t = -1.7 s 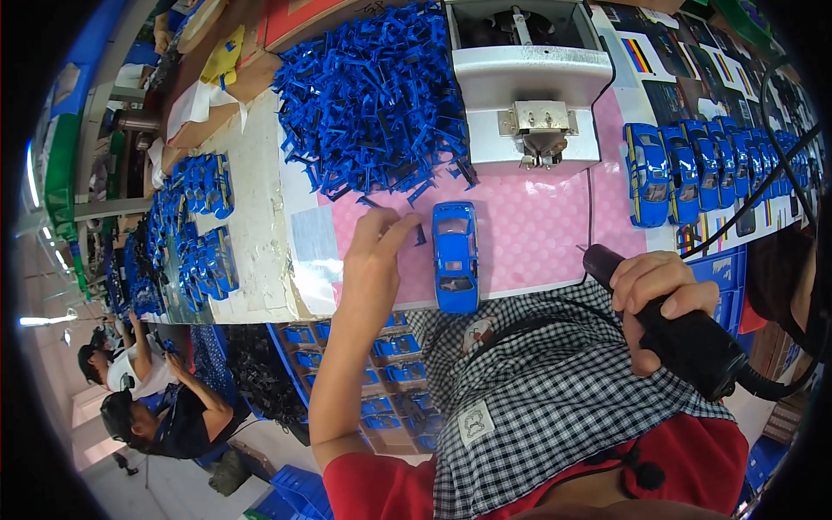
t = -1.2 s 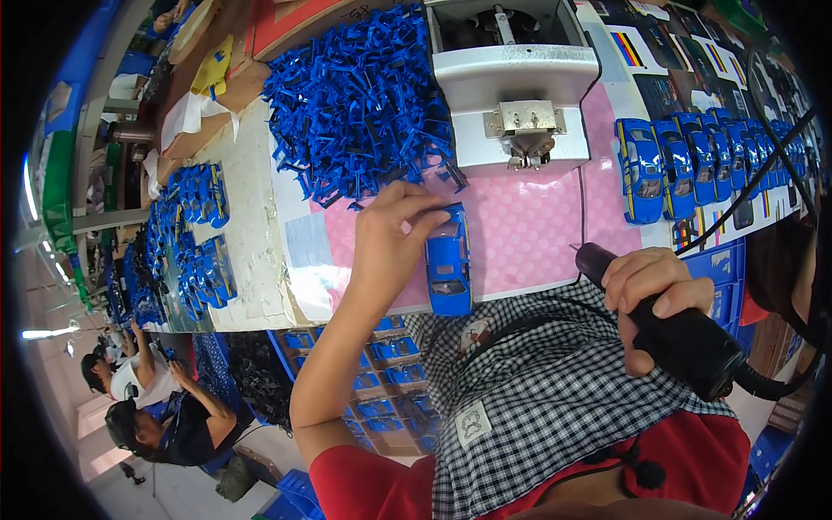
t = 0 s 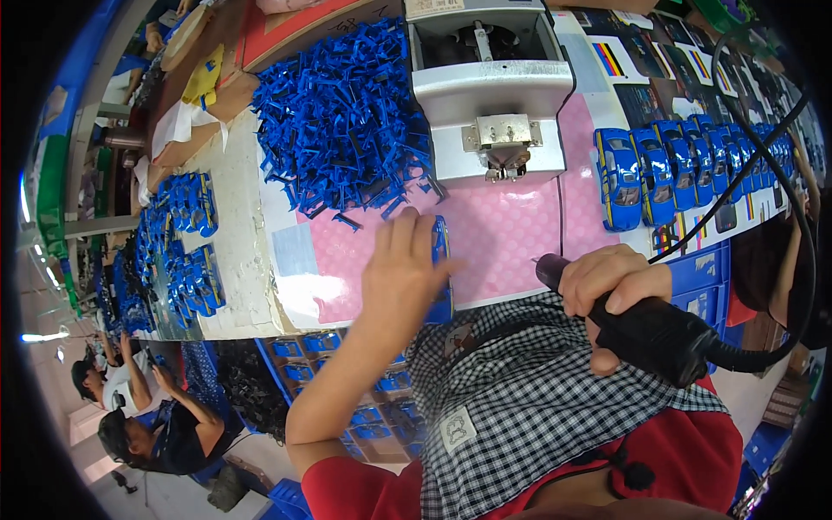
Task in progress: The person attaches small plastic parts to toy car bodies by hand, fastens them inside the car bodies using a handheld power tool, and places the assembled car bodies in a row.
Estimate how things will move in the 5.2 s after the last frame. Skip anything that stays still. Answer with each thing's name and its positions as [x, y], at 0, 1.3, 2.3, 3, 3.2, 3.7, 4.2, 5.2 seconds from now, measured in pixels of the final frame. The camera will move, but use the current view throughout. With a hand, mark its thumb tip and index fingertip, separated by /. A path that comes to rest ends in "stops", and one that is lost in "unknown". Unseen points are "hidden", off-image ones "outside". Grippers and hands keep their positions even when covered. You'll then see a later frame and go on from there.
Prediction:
black electric screwdriver: [630, 325] [633, 207] [536, 201] [623, 293] [635, 176] [573, 220] [569, 208] [613, 235]
blue toy car body: [439, 269] [493, 279] [492, 279] [491, 277] [492, 278] [491, 275] [494, 278] [244, 270]
left hand: [443, 260]/[437, 224] [477, 254]/[493, 229] [472, 250]/[486, 222] [476, 248]/[491, 224] [474, 250]/[488, 226] [472, 246]/[487, 223] [476, 250]/[489, 224] [261, 277]/[232, 258]
right hand: [587, 376]/[622, 303] [663, 333]/[666, 109] [489, 255]/[516, 152] [595, 401]/[620, 260] [671, 286]/[645, 103] [549, 309]/[555, 159] [547, 270]/[552, 163] [637, 252]/[625, 191]

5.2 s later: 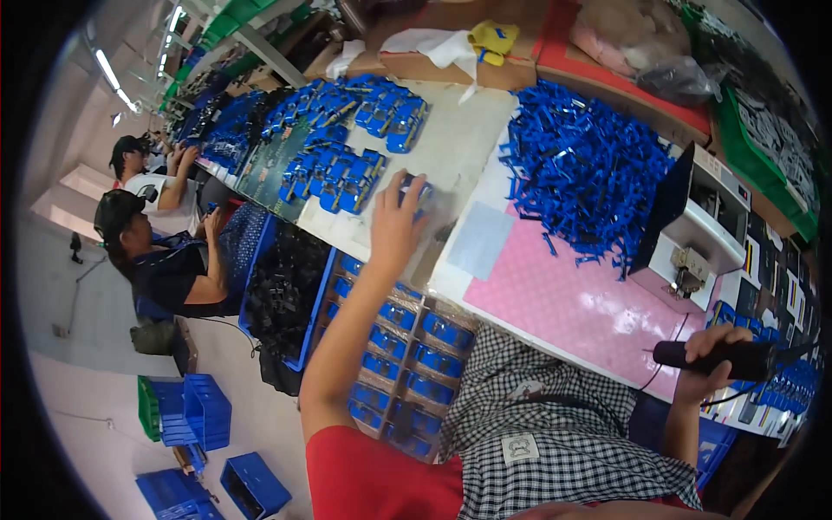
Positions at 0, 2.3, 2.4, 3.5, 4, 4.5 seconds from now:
black electric screwdriver: [715, 357] [712, 406] [704, 399] [712, 400] [712, 402] [705, 398]
left hand: [426, 217]/[422, 181] [582, 328]/[612, 274] [554, 284]/[573, 248] [595, 280]/[604, 271] [592, 279]/[594, 270] [598, 314]/[602, 273]
right hand: [727, 369]/[729, 338] [683, 442]/[719, 396] [675, 434]/[712, 391] [687, 432]/[719, 385] [676, 423]/[716, 385] [664, 406]/[707, 376]

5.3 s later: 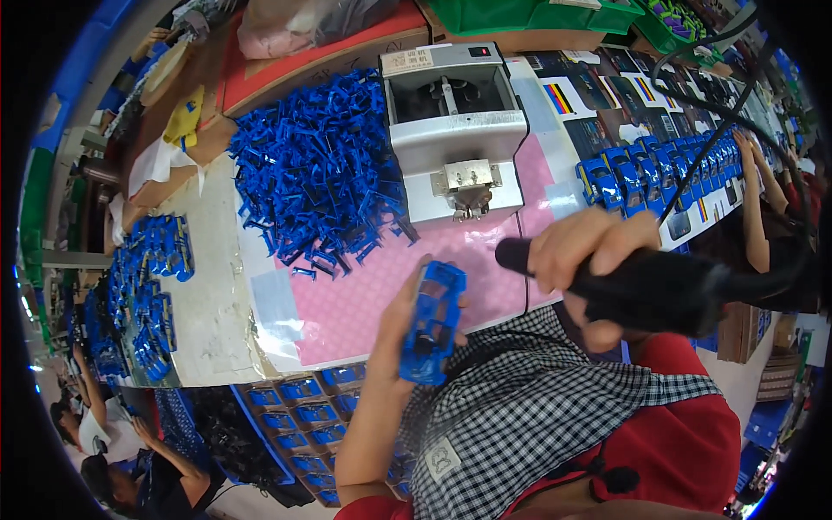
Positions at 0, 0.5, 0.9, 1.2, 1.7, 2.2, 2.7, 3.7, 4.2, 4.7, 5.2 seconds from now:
black electric screwdriver: [618, 279] [561, 152] [504, 225] [502, 219] [490, 222] [504, 225] [493, 211] [538, 237] [533, 231] [540, 244] [667, 217]
blue toy car body: [433, 322] [455, 312] stops
left hand: [406, 297]/[427, 260] [428, 287]/[464, 268] [429, 285]/[463, 268] [431, 286]/[465, 267] [430, 286]/[466, 267] [433, 288]/[466, 270] [436, 287]/[465, 273] [438, 279]/[466, 269] [442, 283]/[467, 268] [448, 282]/[468, 265] [439, 287]/[447, 257]
right hand: [603, 358]/[604, 260] [582, 155]/[546, 107] [460, 273]/[473, 193] [457, 252]/[474, 189] [455, 277]/[467, 193] [463, 296]/[480, 201] [436, 298]/[434, 217] [515, 307]/[519, 200] [512, 278]/[516, 199] [546, 299]/[530, 209] [734, 314]/[735, 195]

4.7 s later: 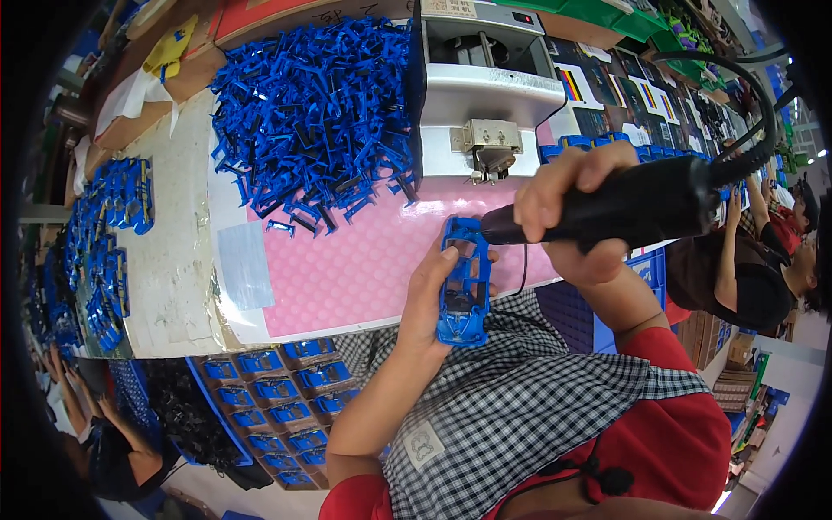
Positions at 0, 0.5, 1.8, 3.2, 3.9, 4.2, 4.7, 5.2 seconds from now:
black electric screwdriver: [605, 208] [709, 207] [596, 173] [608, 182] [706, 211] [644, 100] [710, 95] [673, 151]
left hand: [452, 247]/[468, 232] [444, 251]/[447, 220] [439, 235]/[467, 234] [445, 234]/[471, 231] [441, 238]/[465, 233] stops
right hand: [616, 264]/[587, 173] [756, 303]/[768, 201] [525, 195]/[560, 117] [611, 264]/[581, 155] [749, 341]/[762, 209] [645, 82]/[618, 50] [728, 63]/[717, 61] [694, 176]/[660, 105]

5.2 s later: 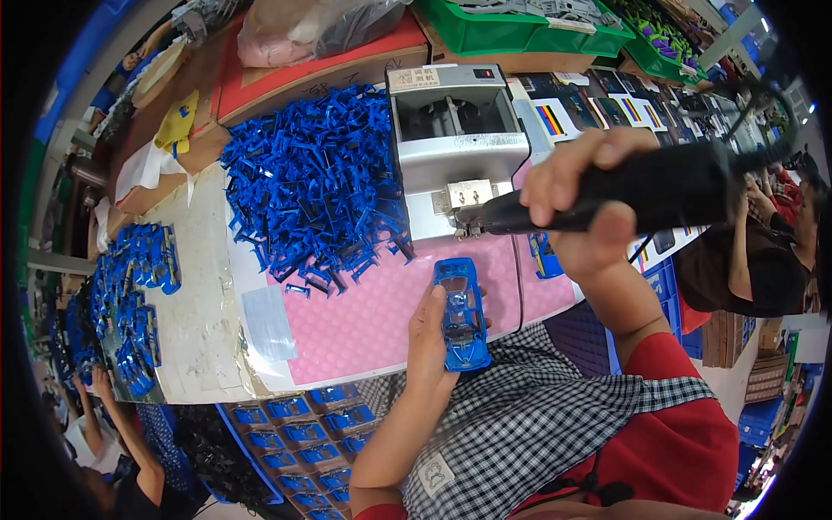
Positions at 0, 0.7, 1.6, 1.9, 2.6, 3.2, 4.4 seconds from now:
black electric screwdriver: [608, 195] [554, 227] [533, 202] [536, 286] [585, 297] [659, 300] [590, 316]
blue toy car body: [462, 315] [461, 313] [466, 313] [456, 314] [146, 329] hidden hidden
blue toy car body: [545, 253] hidden hidden hidden hidden [558, 230] [429, 308]
left hand: [438, 287]/[459, 278] [439, 286]/[458, 275] [444, 283]/[463, 275] [430, 285]/[450, 280] [159, 323]/[141, 312] [564, 291]/[580, 218] [315, 293]/[317, 278]
right hand: [624, 219]/[598, 147] [490, 278]/[517, 200] [495, 238]/[504, 186] [480, 336]/[482, 295] [585, 329]/[584, 264] [656, 323]/[653, 280] [587, 364]/[589, 294]

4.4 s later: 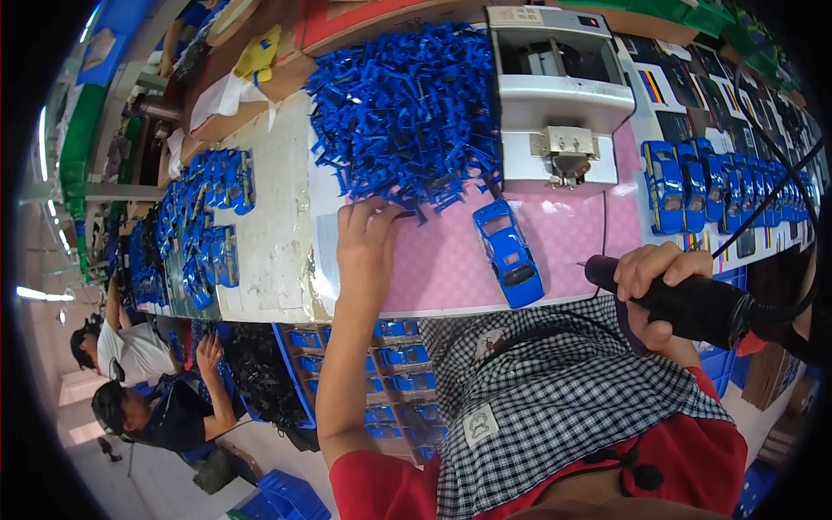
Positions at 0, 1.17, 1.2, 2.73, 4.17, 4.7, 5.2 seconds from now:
black electric screwdriver: [670, 296] [686, 294] [686, 294] [673, 294] [595, 182] [587, 202] [588, 163]
blue toy car body: [508, 253] [508, 253] [508, 253] [518, 254] [526, 279] [528, 277] [523, 272]
small blue plastic spoiler: [402, 214] [494, 205] [493, 205] hidden hidden hidden hidden
left hand: [395, 222]/[400, 207] [485, 215]/[487, 203] [486, 214]/[489, 202] [523, 281]/[513, 219] [516, 254]/[534, 244] [514, 251]/[533, 240] [512, 245]/[530, 236]
right hand: [656, 346]/[672, 272] [646, 344]/[682, 274] [647, 345]/[683, 275] [625, 352]/[662, 275] [540, 220]/[564, 147] [529, 301]/[515, 205] [565, 186]/[566, 137]

